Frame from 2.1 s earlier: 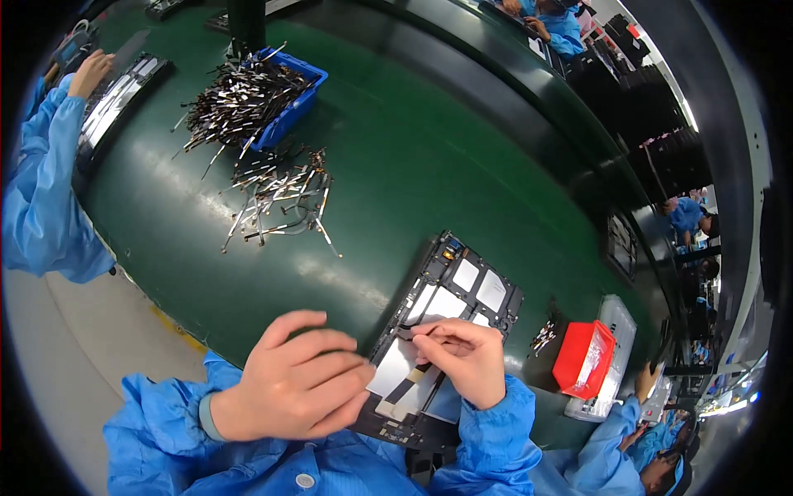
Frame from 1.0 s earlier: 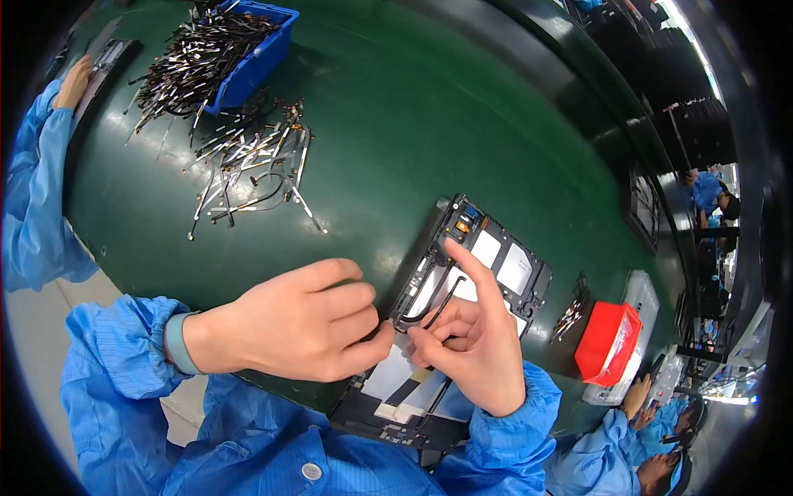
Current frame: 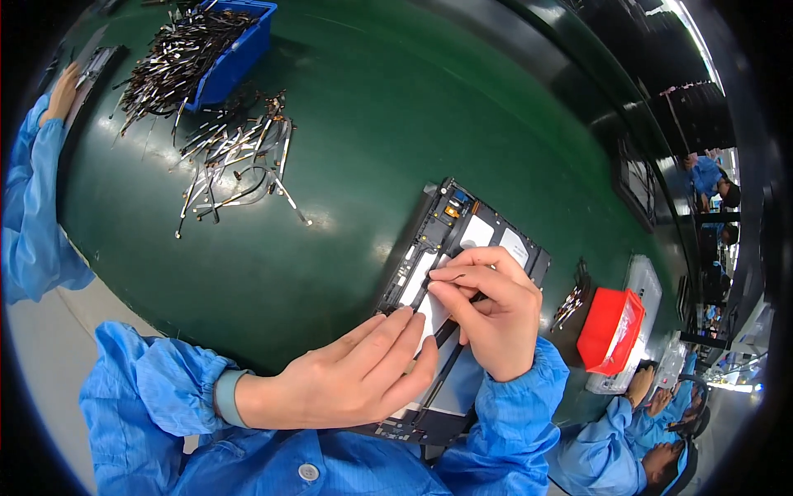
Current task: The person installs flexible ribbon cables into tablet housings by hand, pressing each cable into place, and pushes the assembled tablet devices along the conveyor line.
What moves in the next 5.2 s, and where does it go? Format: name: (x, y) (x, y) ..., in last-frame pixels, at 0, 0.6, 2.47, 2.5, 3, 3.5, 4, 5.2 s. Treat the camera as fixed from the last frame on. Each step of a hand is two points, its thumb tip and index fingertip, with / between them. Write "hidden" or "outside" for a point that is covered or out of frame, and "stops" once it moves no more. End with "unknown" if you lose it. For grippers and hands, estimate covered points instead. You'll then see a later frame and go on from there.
black tablet housing with silver panels: (451, 312) (451, 312) (451, 312) (451, 312) (451, 312) (508, 180) (444, 23) outside
black tablet housing with silver panels: (637, 182) (637, 182) (637, 182) (637, 182) (637, 182) (637, 182) hidden (588, 106)
left hand: (402, 364)/(414, 347) (402, 354)/(397, 345) (403, 356)/(389, 354) (405, 357)/(391, 355) (369, 392)/(385, 344) outside/(439, 477) outside (248, 213)/(244, 183)
right hand: (436, 288)/(437, 273) (439, 276)/(444, 261) (449, 295)/(445, 270) (446, 303)/(442, 276) (503, 355)/(532, 321) (578, 246)/(595, 196) (521, 52)/(529, 41) (642, 142)/(637, 149)

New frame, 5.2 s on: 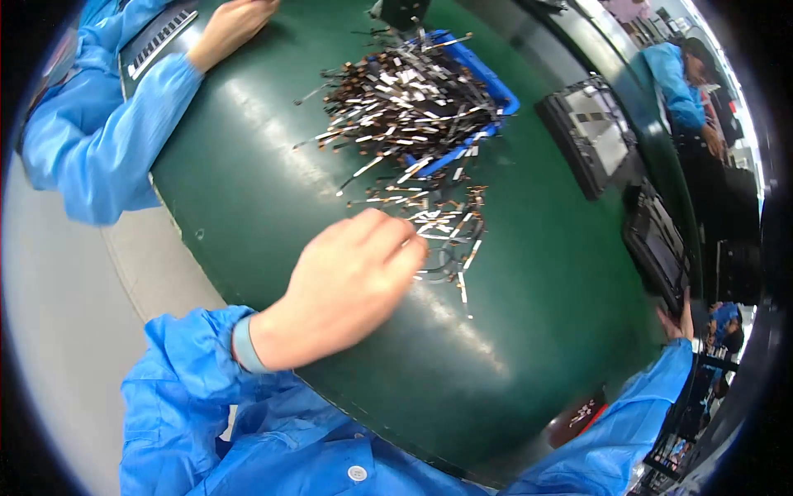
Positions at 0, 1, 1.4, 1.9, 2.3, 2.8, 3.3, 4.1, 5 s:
black tablet housing with silver panels: (657, 248) (529, 428) stops
thin black ribbon cable: hidden hidden (485, 462) (481, 461) (474, 452) (469, 459) (463, 456) (430, 416) (430, 461)
left hand: (411, 281)/(424, 259) (465, 317)/(481, 319) (479, 463)/(496, 458) (443, 468)/(465, 453) (429, 467)/(464, 451) (435, 468)/(464, 454) (440, 470)/(456, 455) (416, 425)/(430, 422) (392, 478)/(396, 477)
right hand: (685, 292)/(678, 295) (604, 329)/(594, 318) (484, 452)/(464, 449) (476, 459)/(474, 457) (465, 451)/(476, 443) (469, 459)/(480, 452) (455, 465)/(472, 470) (602, 448)/(606, 443) (459, 476)/(484, 473)

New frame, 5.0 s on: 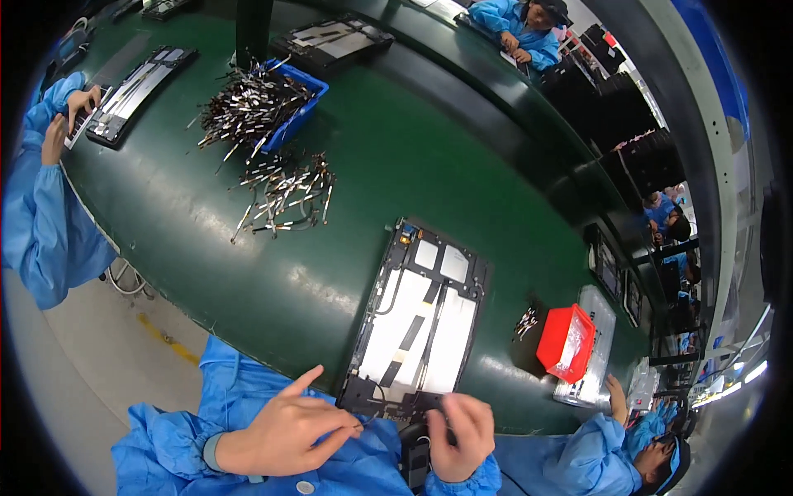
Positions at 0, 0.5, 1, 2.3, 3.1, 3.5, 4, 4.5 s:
thin black ribbon cable: (379, 403) (381, 360) (383, 319) (385, 317) (387, 307) stops
left hand: (350, 433)/(356, 433) (359, 417)/(353, 406) (330, 333)/(347, 319) (370, 372)/(370, 364) (374, 352)/(367, 346) stops
right hand: (423, 415)/(439, 395) (394, 371)/(389, 355) (394, 308)/(392, 299) (393, 308)/(391, 295) (390, 300)/(391, 289) (390, 300)/(391, 288) (394, 290)/(398, 281) (394, 288)/(396, 278)

